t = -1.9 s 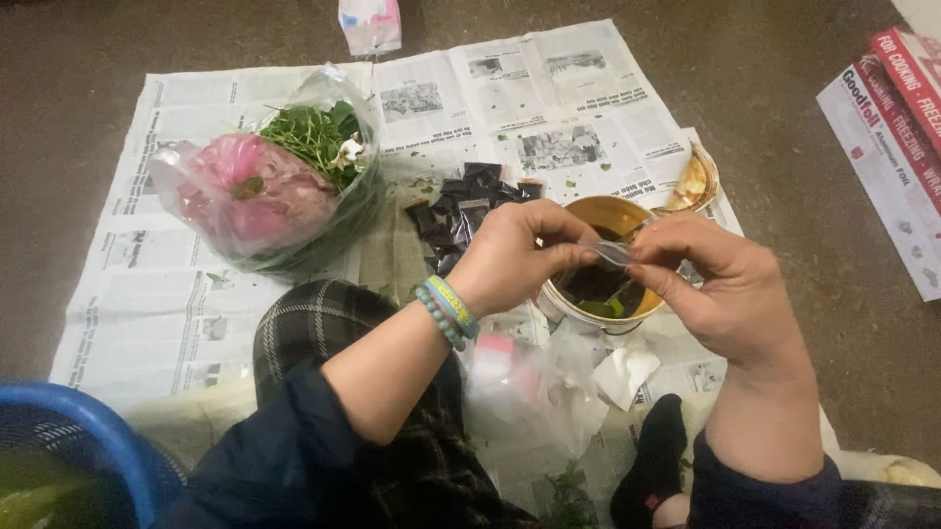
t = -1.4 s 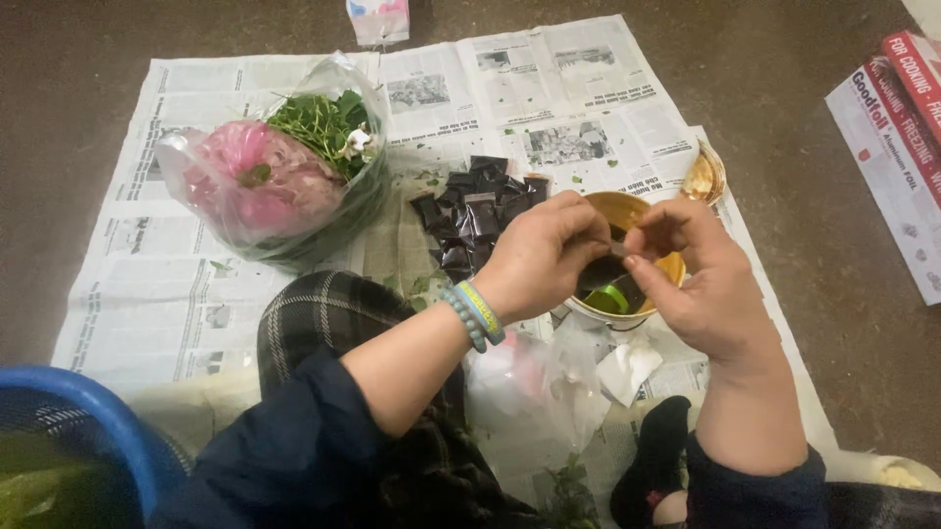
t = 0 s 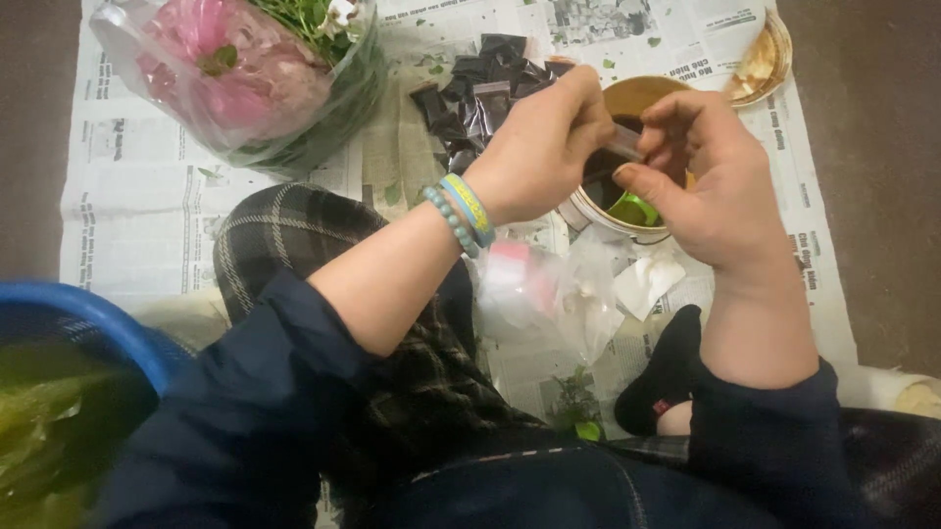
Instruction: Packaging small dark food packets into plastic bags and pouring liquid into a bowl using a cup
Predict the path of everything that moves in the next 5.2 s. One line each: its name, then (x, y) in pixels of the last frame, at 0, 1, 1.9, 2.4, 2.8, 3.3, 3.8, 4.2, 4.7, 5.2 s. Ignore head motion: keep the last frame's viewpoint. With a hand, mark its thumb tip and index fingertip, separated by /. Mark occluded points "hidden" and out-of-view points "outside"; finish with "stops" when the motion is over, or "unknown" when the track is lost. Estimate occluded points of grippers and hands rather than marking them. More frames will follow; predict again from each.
small zip sauce packet: (615, 151) hidden (490, 160) stops
small zip sauce packet: hidden hidden hidden (630, 134) (630, 143) (614, 128) (603, 118) (607, 116) (601, 153) (607, 140)
left hand: (594, 135)/(587, 128) (585, 101)/(566, 26) (610, 227)/(619, 158) (572, 122)/(575, 127) (629, 144)/(628, 142) (626, 152)/(605, 138) (611, 148)/(614, 155) (614, 142)/(621, 142) (594, 167)/(601, 172) (607, 155)/(603, 169)
right hand: (626, 175)/(649, 115) (572, 287)/(575, 279) (603, 213)/(600, 183) (681, 140)/(678, 116) (641, 147)/(646, 125) (628, 151)/(650, 84) (624, 168)/(634, 120) (635, 155)/(636, 121) (614, 175)/(600, 150) (630, 148)/(613, 137)

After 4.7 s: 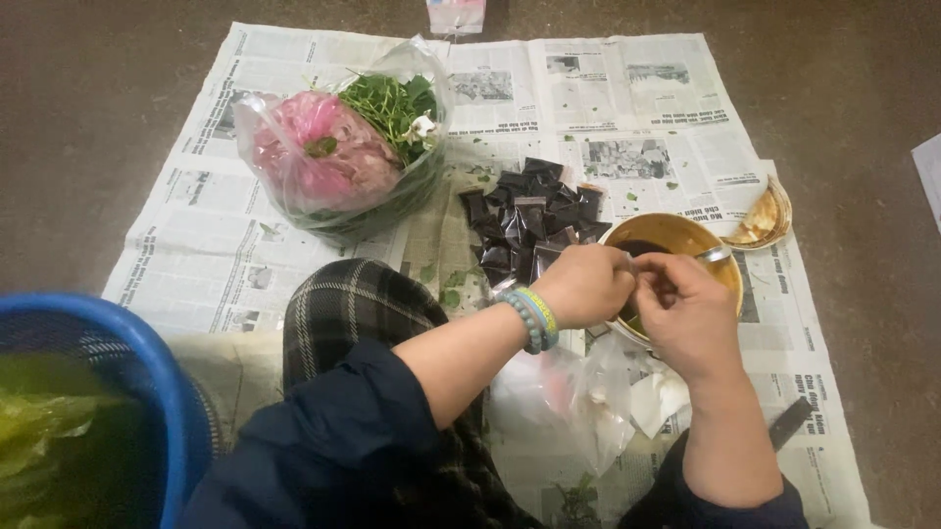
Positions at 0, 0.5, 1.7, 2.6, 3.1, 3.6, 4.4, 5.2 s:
green plastic cup: (632, 316) (632, 316) (631, 302) (655, 254) (734, 210) (752, 207) (664, 284) (644, 311)
left hand: (624, 277)/(628, 281) (638, 270)/(631, 279) (623, 262)/(612, 263) (616, 273)/(616, 271) (632, 270)/(631, 258) stops
right hand: (640, 285)/(631, 264) (655, 266)/(642, 256) (667, 321)/(668, 303) (665, 269)/(677, 275) (753, 246)/(779, 241) (758, 246)/(794, 244) (660, 296)/(665, 292) (648, 284)/(644, 265)

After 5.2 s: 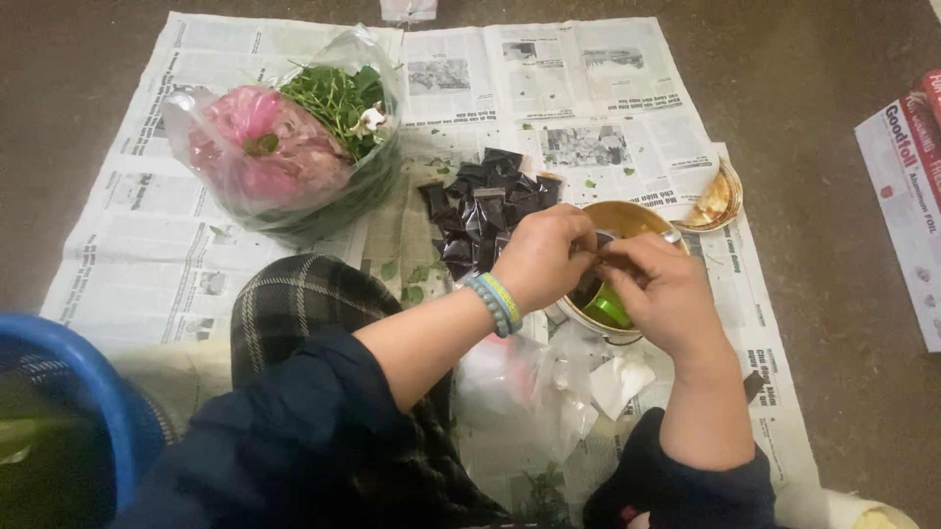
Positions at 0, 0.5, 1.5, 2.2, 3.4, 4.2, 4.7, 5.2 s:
small zip sauce packet: (597, 256) (599, 265) (599, 260) (596, 255) (499, 253) stops
left hand: (584, 256)/(585, 255) (588, 259)/(596, 240) (608, 238)/(593, 240) (600, 223)/(590, 235) (477, 197)/(450, 181) (520, 176)/(507, 171) (532, 197)/(519, 203) (560, 241)/(549, 246)
right hand: (605, 274)/(600, 255) (619, 266)/(618, 261) (624, 250)/(643, 227) (623, 254)/(642, 230) (588, 278)/(586, 256) (493, 368)/(477, 333) (579, 383)/(575, 368) (582, 267)/(579, 243)

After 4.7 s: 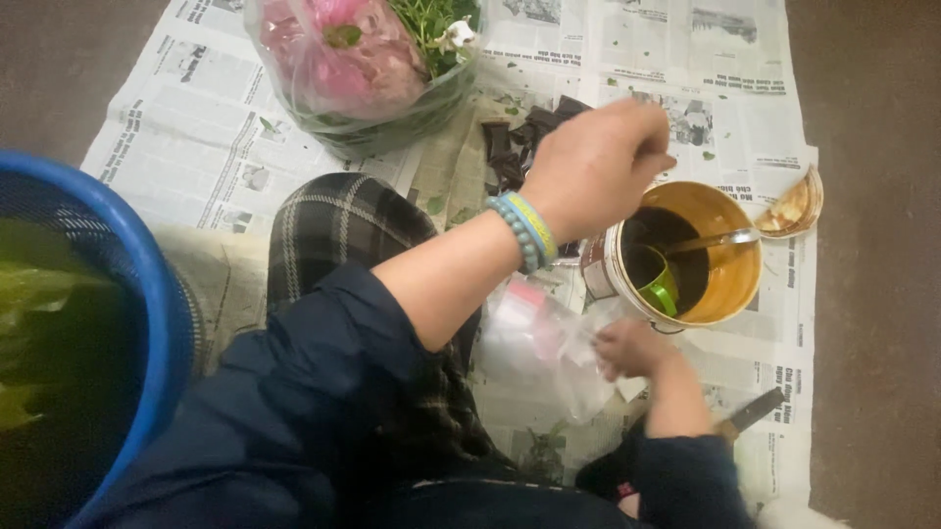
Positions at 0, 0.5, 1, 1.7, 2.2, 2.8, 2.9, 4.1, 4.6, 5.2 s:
small zip sauce packet: hidden (656, 250) (669, 218) (675, 240) (680, 223) (690, 255) (686, 254) (663, 207) (668, 215) (685, 234)
green plastic cup: (651, 279) (651, 279) (651, 279) (651, 279) (651, 279) (651, 279) (651, 279) (633, 268) (644, 257) (815, 201)
left hand: (661, 158)/(645, 162) (670, 216)/(653, 218) (664, 196)/(648, 218) (684, 241)/(662, 247) (685, 255)/(674, 259) (667, 268)/(687, 265) (649, 271)/(678, 267) (645, 219)/(641, 217) (648, 223)/(642, 223) (677, 236)/(675, 230)
right hand: (604, 365)/(602, 349) (679, 250)/(682, 223) (680, 240)/(687, 200) (691, 253)/(686, 235) (709, 241)/(700, 232) (696, 250)/(713, 237) (700, 251)/(719, 236) (635, 296)/(636, 295) (654, 245)/(659, 254) (846, 233)/(864, 241)

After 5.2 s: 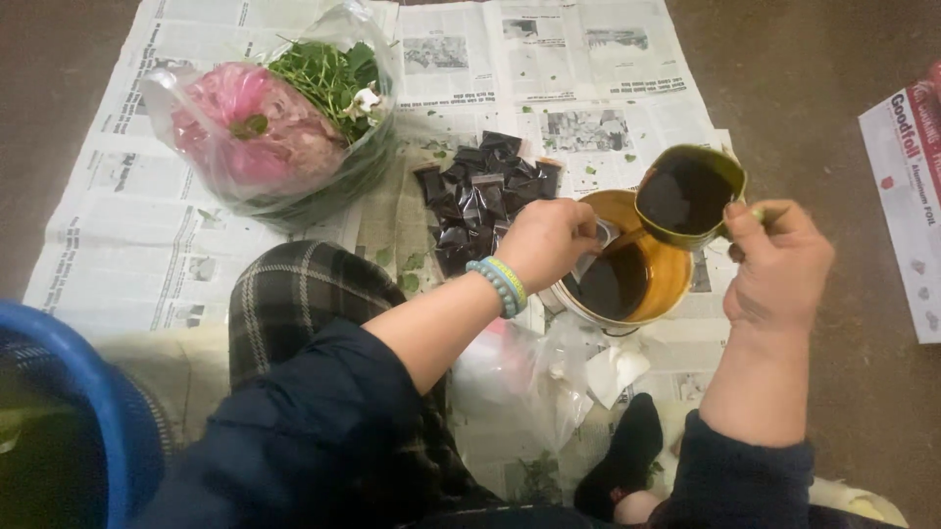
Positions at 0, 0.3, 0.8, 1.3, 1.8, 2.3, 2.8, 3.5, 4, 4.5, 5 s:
small zip sauce packet: (595, 244) (604, 248) (596, 254) (608, 242) (597, 250) (598, 240) (604, 240) (599, 248) (598, 260) (601, 269) (601, 244)
green plastic cup: (691, 194) (686, 195) (702, 191) (705, 192) (610, 288) (599, 305) stops
left hand: (589, 247)/(586, 242) (602, 250)/(599, 240) (597, 249)/(596, 236) (599, 252)/(592, 245) (596, 256)/(589, 248) (590, 243)/(585, 236) (591, 221)/(609, 195) (591, 230)/(592, 229) (612, 243)/(603, 232) (614, 252)/(603, 246) (597, 221)/(591, 221)
right hand: (734, 213)/(749, 217) (724, 212)/(746, 214) (732, 204)/(760, 222) (777, 207)/(781, 214) (611, 267)/(619, 266) (617, 245)/(613, 205) (613, 253)/(616, 246) (632, 254)/(646, 222) (615, 249)/(627, 236) (617, 256)/(633, 237) (640, 251)/(655, 231)

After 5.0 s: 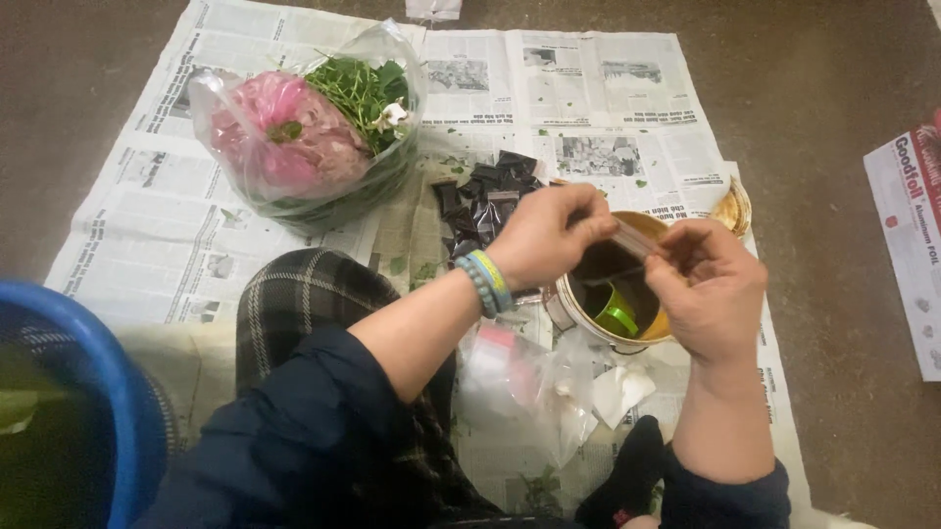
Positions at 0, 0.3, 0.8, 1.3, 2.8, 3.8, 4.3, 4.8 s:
small zip sauce packet: (615, 251) (605, 243) (552, 304) (521, 266) hidden hidden hidden hidden
left hand: (611, 229)/(606, 229) (591, 215)/(582, 219) (585, 170)/(571, 187) (428, 67)/(437, 81) (607, 271)/(602, 268) (606, 274)/(601, 282) (621, 288)/(598, 300) (615, 284)/(596, 295)
right hand: (651, 260)/(666, 241) (664, 251)/(675, 231) (580, 283)/(573, 270) (539, 272)/(541, 263) (607, 273)/(596, 260) (606, 301)/(613, 267) (626, 310)/(616, 290) (616, 307)/(608, 288)

